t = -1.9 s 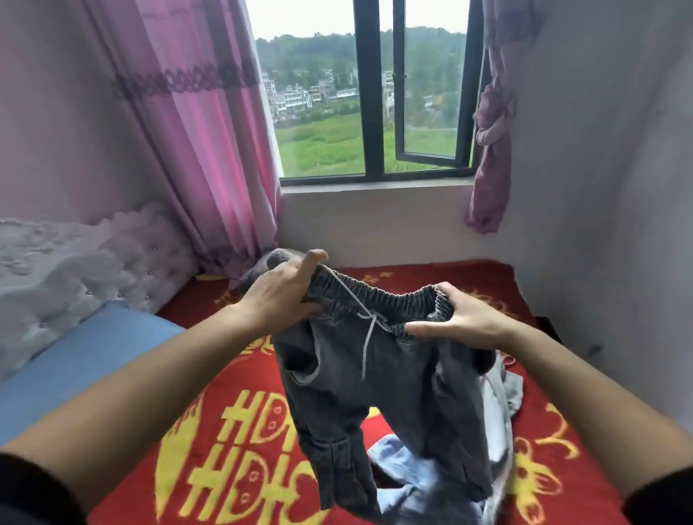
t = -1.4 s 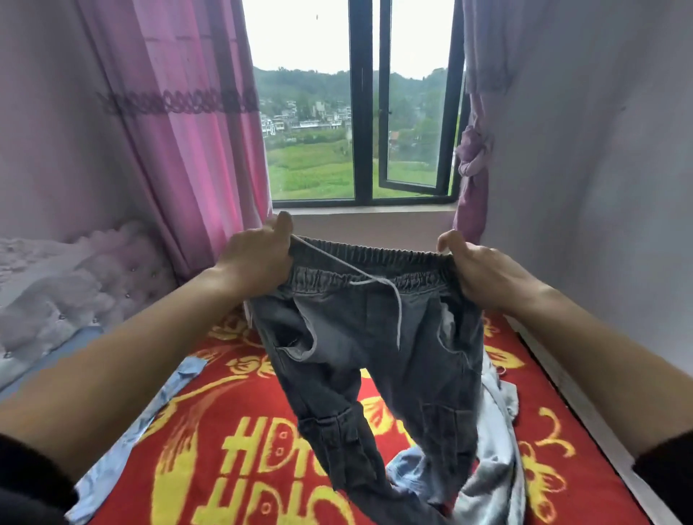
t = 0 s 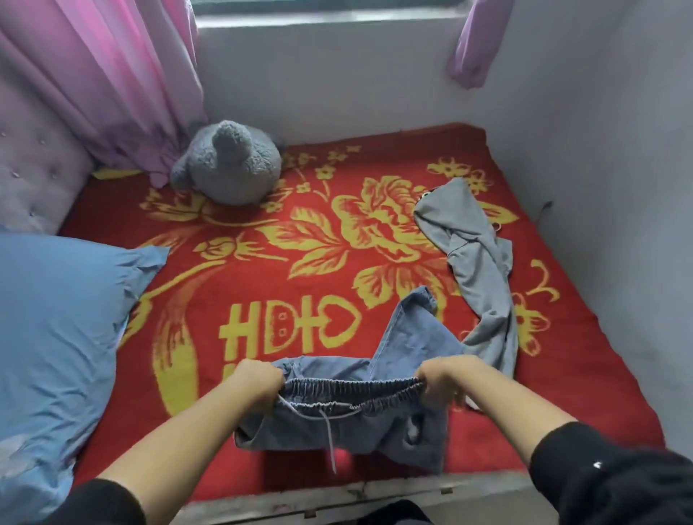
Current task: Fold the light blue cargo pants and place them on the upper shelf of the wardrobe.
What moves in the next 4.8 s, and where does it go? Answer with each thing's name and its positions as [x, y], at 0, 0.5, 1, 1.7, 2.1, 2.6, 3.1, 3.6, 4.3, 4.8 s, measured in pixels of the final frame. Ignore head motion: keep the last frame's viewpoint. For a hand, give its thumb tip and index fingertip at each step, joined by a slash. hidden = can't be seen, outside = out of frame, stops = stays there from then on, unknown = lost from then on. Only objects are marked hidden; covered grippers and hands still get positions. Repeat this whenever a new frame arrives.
light blue cargo pants: [363, 403] outside [366, 151] [352, 334] [354, 366] [356, 376] [353, 370] [318, 375] [313, 409] [326, 408]
right hand: [437, 402]/[440, 406] outside [471, 159]/[459, 141] [432, 442]/[424, 431] [436, 491]/[419, 467] [426, 371]/[428, 375] [402, 358]/[399, 345] [277, 380]/[276, 361] [346, 406]/[353, 416] [365, 438]/[377, 410]

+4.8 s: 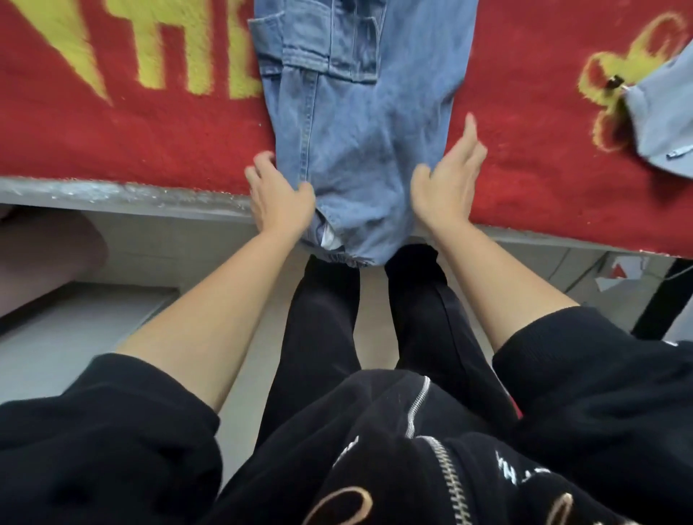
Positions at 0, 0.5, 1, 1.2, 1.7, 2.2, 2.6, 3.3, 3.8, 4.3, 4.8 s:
light blue cargo pants: [368, 92] outside outside outside outside outside outside outside outside outside outside
left hand: [299, 180]/[273, 159] [311, 44]/outside [317, 1]/outside outside outside outside outside outside outside outside outside
right hand: [428, 168]/[467, 122] [417, 53]/[422, 5] outside outside outside outside outside outside outside outside [371, 11]/outside

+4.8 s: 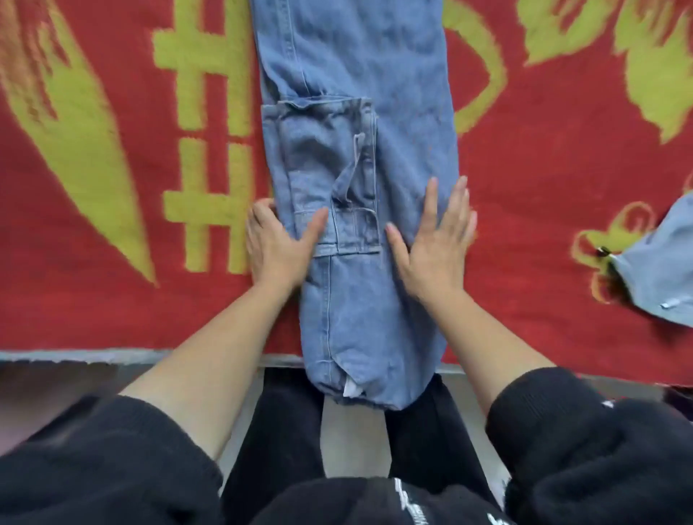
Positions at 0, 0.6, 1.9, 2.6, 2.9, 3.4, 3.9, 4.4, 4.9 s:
light blue cargo pants: [366, 162] [380, 227] [386, 274] [372, 206] [371, 206] [379, 251] [415, 412] [387, 256] [376, 237]
left hand: [316, 208]/[278, 211] [376, 391]/[358, 379] [320, 337]/[319, 309] [363, 313]/[356, 241] [365, 314]/[358, 239] [331, 363]/[345, 318] [333, 521]/[345, 490] [348, 347]/[337, 293] [345, 327]/[337, 277]
right hand: [392, 224]/[437, 185] [420, 395]/[433, 369] [487, 303]/[470, 281] [419, 319]/[394, 257] [415, 319]/[391, 254] [428, 342]/[409, 289] [495, 514]/[497, 505] [418, 341]/[412, 279] [399, 342]/[393, 277]

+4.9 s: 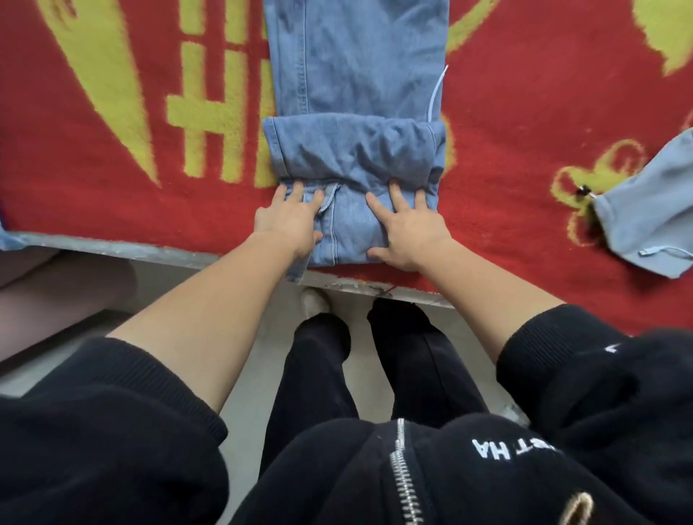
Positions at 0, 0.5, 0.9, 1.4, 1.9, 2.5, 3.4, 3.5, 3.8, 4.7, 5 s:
light blue cargo pants: [355, 146] [355, 133] [365, 139] [366, 160] [373, 115] [375, 126] [346, 254] [339, 274] [232, 354] hidden hidden
left hand: [319, 231]/[317, 185] [321, 220]/[319, 189] [316, 206]/[316, 168] [321, 257]/[325, 206] [320, 62]/[307, 40] [335, 101]/[326, 39] [297, 296]/[295, 253] [296, 334]/[290, 291] [188, 488]/[139, 436] unknown
right hand: [367, 250]/[370, 190] [377, 234]/[371, 186] [396, 254]/[381, 192] [381, 248]/[380, 221] [423, 64]/[438, 24] [384, 107]/[391, 37] [399, 257]/[375, 231] [398, 287]/[374, 263] [313, 387]/[237, 355] unknown

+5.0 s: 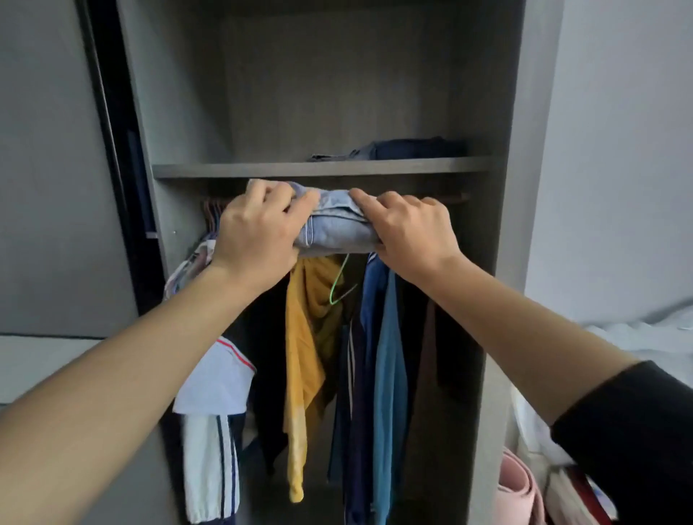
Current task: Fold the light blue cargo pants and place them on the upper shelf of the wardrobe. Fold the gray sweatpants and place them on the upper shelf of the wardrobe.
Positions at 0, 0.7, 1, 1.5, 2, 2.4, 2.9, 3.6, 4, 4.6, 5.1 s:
light blue cargo pants: [334, 222] [344, 107] [329, 105] [317, 138] [316, 137] [316, 137] [316, 137] hidden hidden hidden hidden
left hand: [283, 237]/[303, 195] [300, 101]/[309, 63] [299, 95]/[303, 65] [301, 154]/[311, 140] [311, 116]/[310, 97] [309, 96]/[299, 60] [359, 221]/[351, 192] outside unknown
right hand: [380, 234]/[361, 185] [371, 94]/[353, 58] [362, 83]/[354, 57] [352, 151]/[346, 137] [345, 118]/[349, 99] [349, 103]/[359, 70] [399, 261]/[414, 230] unknown

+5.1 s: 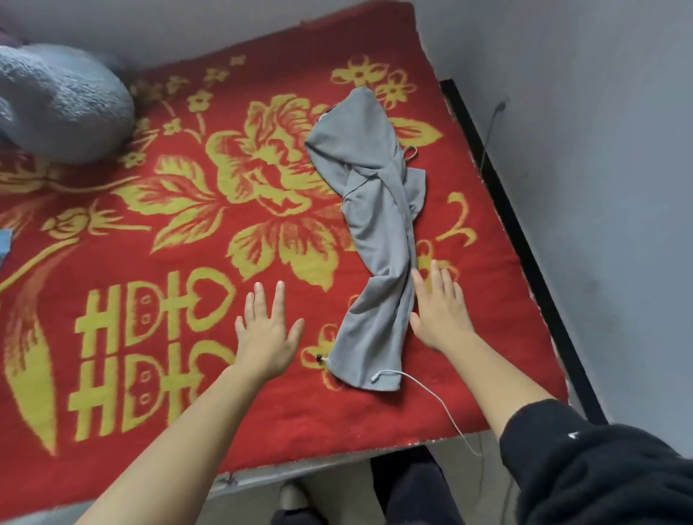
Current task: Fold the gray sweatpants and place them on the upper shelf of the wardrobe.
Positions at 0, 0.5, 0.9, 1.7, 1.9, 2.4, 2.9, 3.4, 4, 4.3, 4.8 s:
gray sweatpants: [377, 227] [377, 227] [332, 248] [284, 275] [285, 274] [285, 283] [244, 301] [135, 359] [137, 481] outside hidden
left hand: [300, 317]/[276, 281] [314, 323]/[309, 301] [284, 258]/[294, 280] [213, 310]/[214, 300] [223, 290]/[216, 283] [296, 320]/[291, 312] [227, 368]/[224, 369] [39, 350]/[34, 355] outside outside unknown
right hand: [413, 312]/[419, 268] [386, 258]/[404, 242] [315, 323]/[301, 304] [302, 247]/[313, 246] [314, 268]/[326, 273] [309, 284]/[331, 269] [244, 360]/[255, 342] [140, 391]/[179, 329] [309, 354]/[299, 329] [257, 467]/[189, 374] unknown

